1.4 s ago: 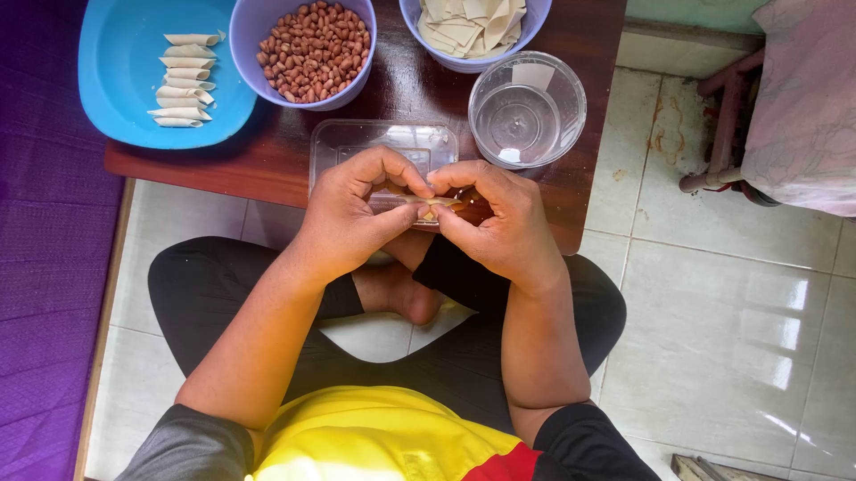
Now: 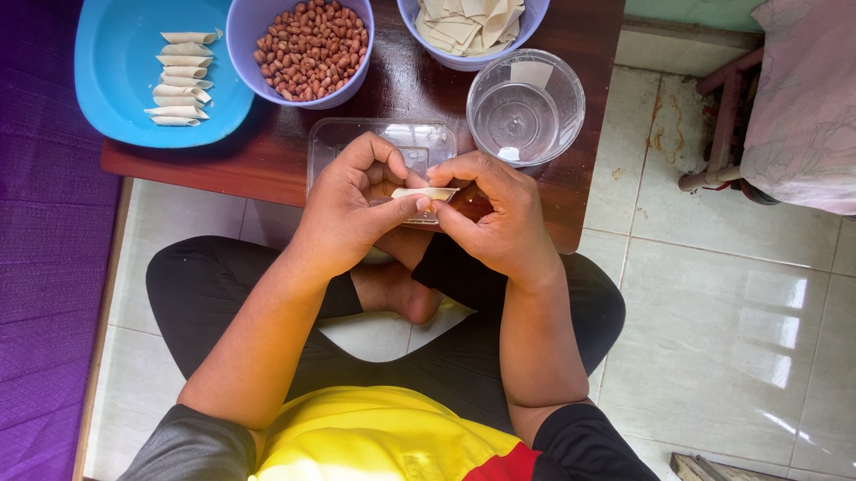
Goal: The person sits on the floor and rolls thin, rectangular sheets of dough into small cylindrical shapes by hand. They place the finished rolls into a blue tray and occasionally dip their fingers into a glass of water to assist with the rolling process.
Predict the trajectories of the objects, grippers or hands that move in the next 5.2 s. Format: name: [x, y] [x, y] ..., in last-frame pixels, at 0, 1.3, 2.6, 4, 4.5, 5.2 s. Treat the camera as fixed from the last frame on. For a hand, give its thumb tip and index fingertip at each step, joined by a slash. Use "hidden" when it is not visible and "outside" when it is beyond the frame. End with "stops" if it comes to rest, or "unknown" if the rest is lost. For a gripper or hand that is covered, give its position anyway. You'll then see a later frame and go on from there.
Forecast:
small rolled dough wrapper: [424, 194] [434, 188] [419, 183] [448, 172] stops
left hand: [424, 204]/[404, 175] [429, 211]/[419, 167] [429, 188]/[409, 160] [451, 174]/[438, 168] [447, 169]/[440, 172] [446, 181]/[435, 197]
right hand: [431, 199]/[432, 177] [434, 199]/[438, 174] [427, 183]/[419, 174] [473, 198]/[465, 162] [464, 207]/[458, 185] [461, 226]/[455, 186]

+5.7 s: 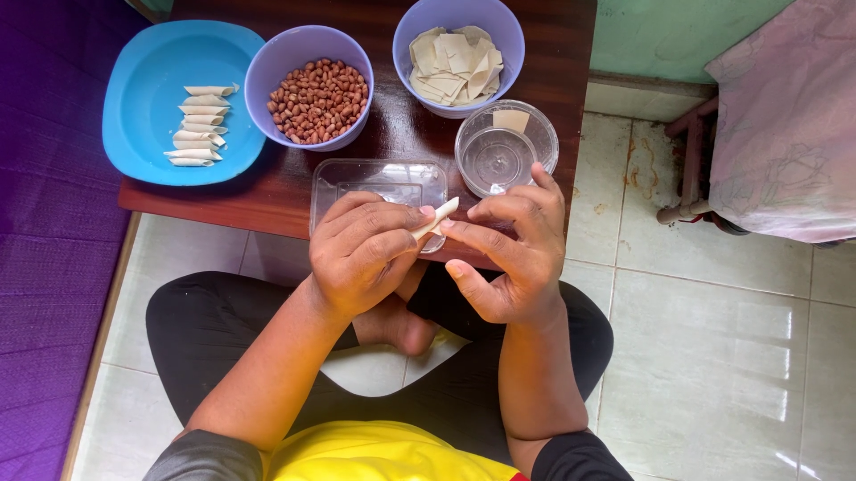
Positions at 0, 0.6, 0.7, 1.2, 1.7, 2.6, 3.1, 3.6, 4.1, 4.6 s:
small rolled dough wrapper: [435, 218] [435, 219] [434, 218] [435, 219] [434, 220] [431, 220] [435, 229] [440, 238] [433, 245] [431, 245]
left hand: [428, 228]/[418, 241] [427, 225]/[416, 242] [427, 225]/[416, 242] [428, 225]/[414, 243] [426, 227]/[415, 245] [424, 225]/[408, 244] [432, 233]/[414, 247] [435, 237]/[420, 247] [434, 246]/[423, 242] [428, 248]/[417, 240]
right hand: [446, 263]/[441, 226] [435, 273]/[429, 235] [441, 268]/[437, 230] [442, 263]/[441, 226] [434, 272]/[433, 232] [473, 244]/[477, 211] [440, 236]/[448, 231] [438, 240]/[450, 241] [438, 238]/[449, 242] [436, 242]/[450, 229]

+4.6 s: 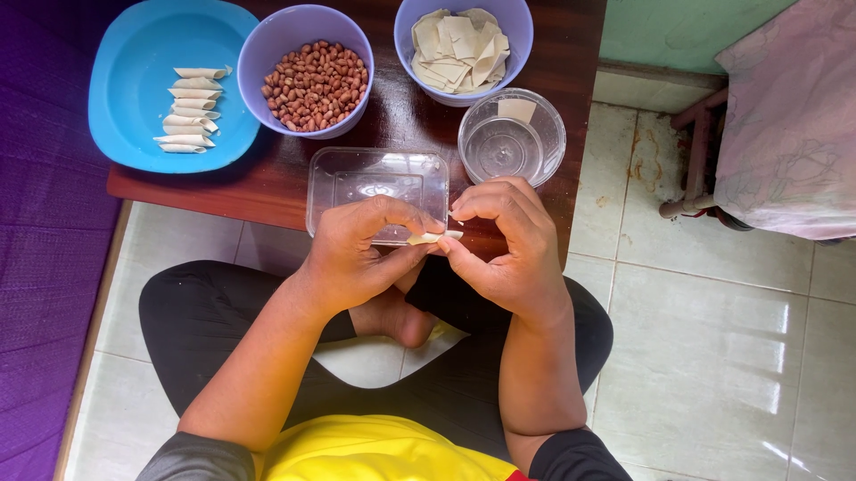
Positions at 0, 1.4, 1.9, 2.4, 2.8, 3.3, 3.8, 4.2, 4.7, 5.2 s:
left hand: [431, 240]/[420, 231] [437, 254]/[420, 223] [435, 258]/[424, 227] [433, 255]/[424, 226] [431, 254]/[425, 225] [431, 254]/[425, 226] [436, 254]/[424, 222] [438, 254]/[426, 217] [433, 243]/[420, 209] [431, 239]/[417, 212]

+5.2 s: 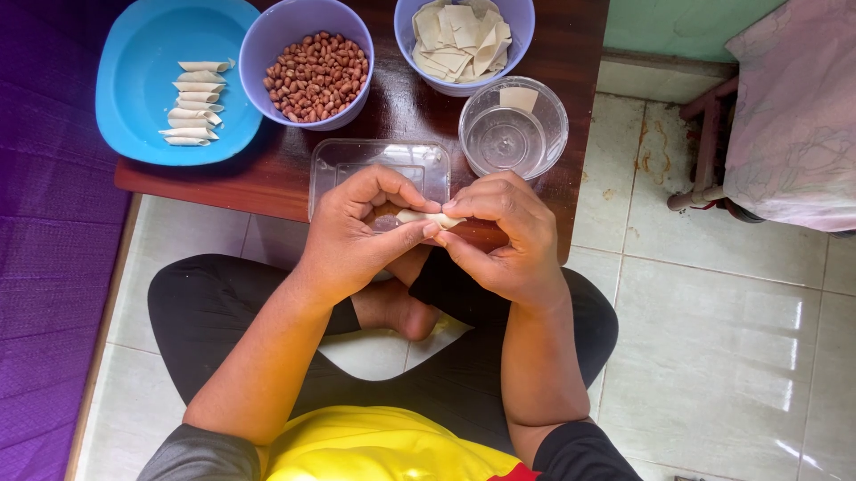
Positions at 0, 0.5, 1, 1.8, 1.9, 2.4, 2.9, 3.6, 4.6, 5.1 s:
small rolled dough wrapper: [431, 218] [431, 220] [431, 222] [421, 221] [421, 222] [424, 223] [422, 221] [417, 222] stops
right hand: [431, 227]/[445, 210] [435, 224]/[443, 214] [436, 225]/[446, 214] [434, 223]/[438, 224] [436, 224]/[440, 226] [436, 229]/[439, 225] [434, 228]/[438, 221] [441, 228]/[439, 233] [430, 227]/[430, 232] [435, 226]/[437, 228]

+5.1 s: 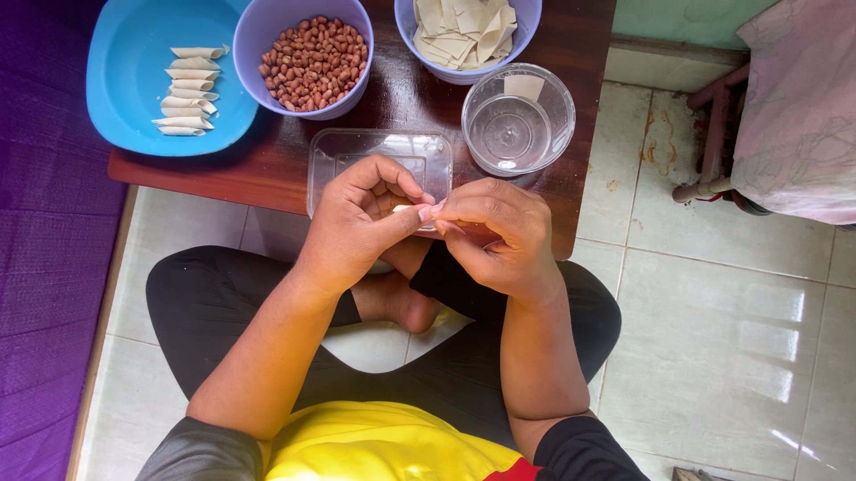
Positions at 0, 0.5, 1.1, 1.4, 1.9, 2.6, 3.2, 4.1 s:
left hand: [429, 215]/[415, 192] [431, 223]/[420, 197] [431, 225]/[421, 195] [430, 223]/[421, 196] [431, 223]/[421, 198] [429, 218]/[416, 186] [425, 214]/[402, 163] [425, 216]/[413, 170]
right hand: [439, 215]/[441, 218] [437, 212]/[440, 211] [437, 214]/[438, 211] [434, 215]/[436, 212] [434, 217]/[435, 214] [435, 211]/[438, 200] [432, 210]/[437, 196] [432, 207]/[434, 206]

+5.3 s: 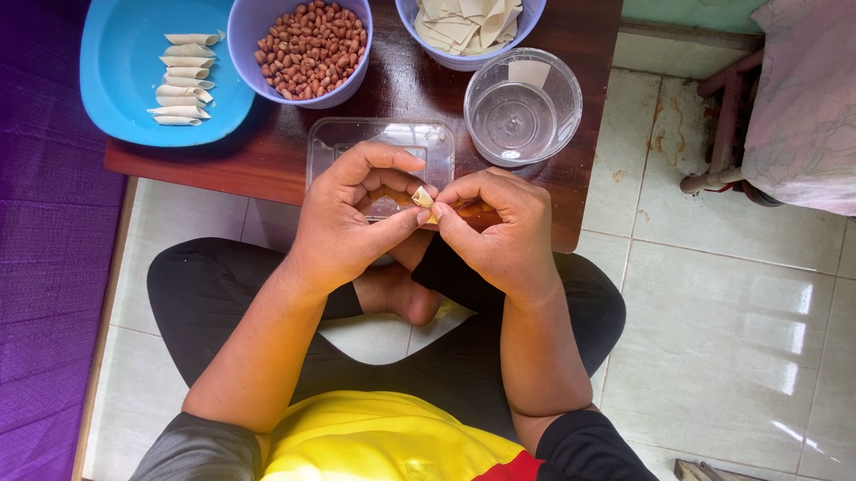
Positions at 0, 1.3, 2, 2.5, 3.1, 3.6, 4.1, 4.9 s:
small rolled dough wrapper: [425, 203] [427, 206] [424, 207] [437, 209] [450, 216] stops
left hand: [429, 216]/[418, 162] [428, 221]/[416, 163] [429, 223]/[419, 163] [437, 228]/[419, 195] [434, 222]/[424, 205] stops
right hand: [432, 205]/[440, 208] [442, 207]/[444, 202] [425, 222]/[435, 199] [431, 209]/[440, 199] [432, 216]/[446, 205] stops

